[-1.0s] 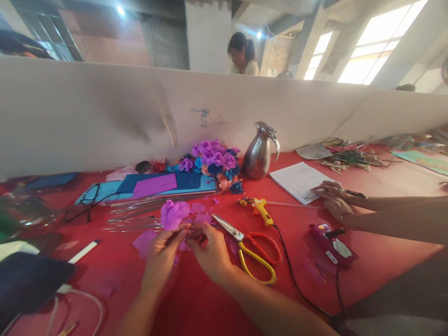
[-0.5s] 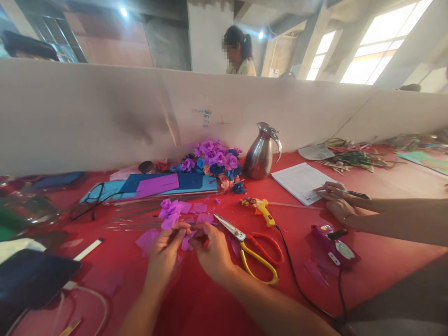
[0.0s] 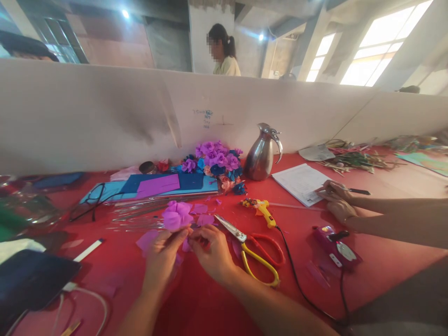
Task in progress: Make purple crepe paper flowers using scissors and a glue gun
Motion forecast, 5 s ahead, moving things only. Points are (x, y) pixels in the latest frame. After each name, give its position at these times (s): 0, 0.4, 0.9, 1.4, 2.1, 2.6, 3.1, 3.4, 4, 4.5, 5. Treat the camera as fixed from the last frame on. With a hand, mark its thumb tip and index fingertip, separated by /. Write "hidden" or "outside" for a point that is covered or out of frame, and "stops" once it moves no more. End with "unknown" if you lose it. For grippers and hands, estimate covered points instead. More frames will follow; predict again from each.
purple crepe paper flower: (177, 217) (179, 218) (175, 211) (180, 217) (200, 226) (202, 218) (197, 224) (194, 230) stops
left hand: (187, 230)/(185, 228) (191, 232)/(189, 230) (186, 230)/(185, 226) (185, 229)/(185, 228) (201, 237)/(205, 239) (197, 234)/(196, 229) (197, 235)/(200, 225) (199, 238)/(198, 231) (195, 238)/(198, 224) (198, 237)/(201, 231) (197, 235)/(200, 230)
right hand: (193, 242)/(186, 244) (193, 241)/(187, 246) (192, 243)/(184, 248) (195, 245)/(187, 252) (198, 235)/(197, 237) (199, 230)/(197, 234) (194, 237)/(190, 241) (198, 243)/(190, 248) (196, 244)/(191, 244) (204, 226)/(205, 234) (205, 225)/(206, 230)

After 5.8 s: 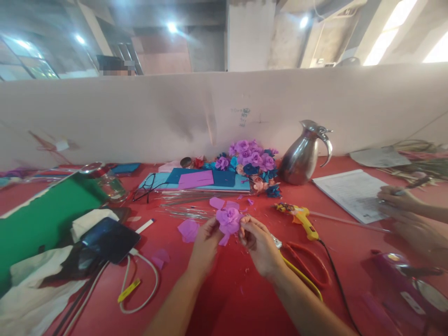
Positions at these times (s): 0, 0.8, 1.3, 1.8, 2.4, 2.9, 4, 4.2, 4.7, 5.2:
purple crepe paper flower: (229, 219) (225, 218) (229, 223) (229, 223) (229, 223) (228, 223) (236, 232) (235, 229) (233, 227) (227, 223)
left hand: (232, 227)/(232, 216) (231, 227)/(228, 224) (231, 228)/(233, 226) (232, 230)/(232, 225) (232, 230)/(233, 224) (231, 227)/(236, 223) (237, 236)/(234, 228) (234, 236)/(233, 226) (235, 234)/(234, 218) (234, 229)/(230, 216)
right hand: (243, 222)/(243, 228) (236, 227)/(233, 228) (237, 228)/(242, 235) (237, 230)/(241, 235) (238, 230)/(241, 235) (242, 226)/(242, 235) (244, 223)/(245, 226) (244, 222)/(244, 226) (244, 220)/(243, 222) (229, 234)/(231, 229)

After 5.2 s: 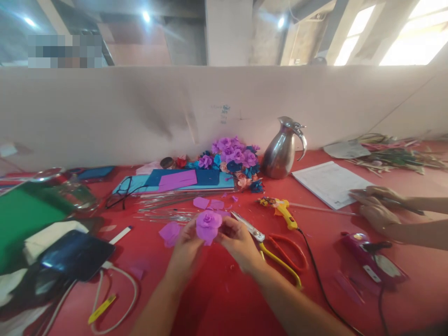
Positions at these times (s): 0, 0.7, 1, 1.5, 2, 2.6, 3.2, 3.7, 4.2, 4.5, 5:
left hand: (215, 230)/(212, 217) (215, 232)/(213, 231) (217, 232)/(217, 229) (217, 230)/(219, 223) (217, 230)/(218, 226) (216, 230)/(220, 229) (216, 231)/(216, 226) (215, 229)/(213, 231) (207, 225)/(209, 225) (209, 228)/(210, 231) (211, 227)/(212, 230)
right hand: (210, 236)/(212, 231) (210, 238)/(204, 241) (212, 238)/(208, 243) (215, 237)/(210, 242) (211, 235)/(207, 240) (212, 234)/(206, 238) (212, 233)/(205, 239) (213, 235)/(203, 238) (211, 235)/(204, 231) (211, 236)/(204, 234) (209, 235)/(203, 236)

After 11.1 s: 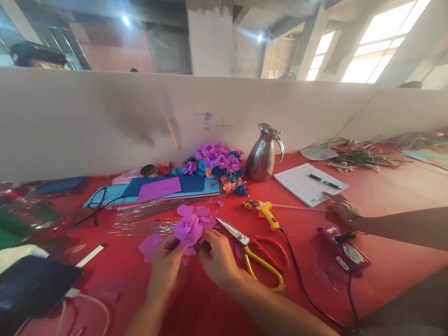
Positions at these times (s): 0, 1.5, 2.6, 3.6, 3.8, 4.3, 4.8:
purple crepe paper flower: (188, 230) (193, 233) (193, 233) (191, 232) (190, 228) (197, 227) (183, 224)
right hand: (197, 245)/(189, 247) (205, 234)/(202, 239) (204, 232)/(206, 233) (205, 231)/(206, 229) (195, 243)/(197, 238) (197, 242)/(200, 242) (183, 242)/(189, 245)

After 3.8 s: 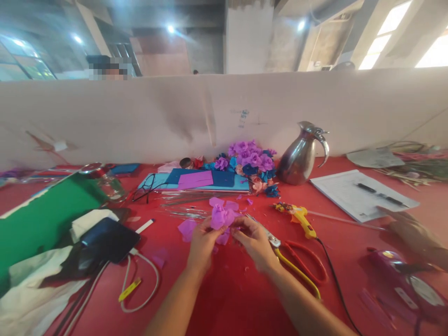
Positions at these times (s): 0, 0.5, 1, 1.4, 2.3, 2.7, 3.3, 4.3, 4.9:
purple crepe paper flower: (223, 217) (229, 217) (215, 212) (205, 216) stops
black smartphone with white charging cable: (111, 239) (111, 239) (111, 239) (108, 248) (88, 265) (120, 264) (141, 261) (152, 247) (100, 241)
left hand: (227, 226)/(227, 221) (222, 236)/(222, 230) (97, 276)/(91, 271) (107, 266)/(96, 266) (80, 275)/(81, 262) (104, 278)/(116, 256) (132, 270)/(147, 254) (135, 256)/(157, 241) (93, 249)/(99, 233)
right hand: (229, 230)/(230, 226) (230, 231)/(232, 231) (216, 228)/(221, 232) (212, 225)/(216, 223) (108, 239)/(112, 229) (140, 253)/(141, 232) (161, 257)/(156, 235) (168, 279)/(171, 233) (183, 268)/(181, 254)

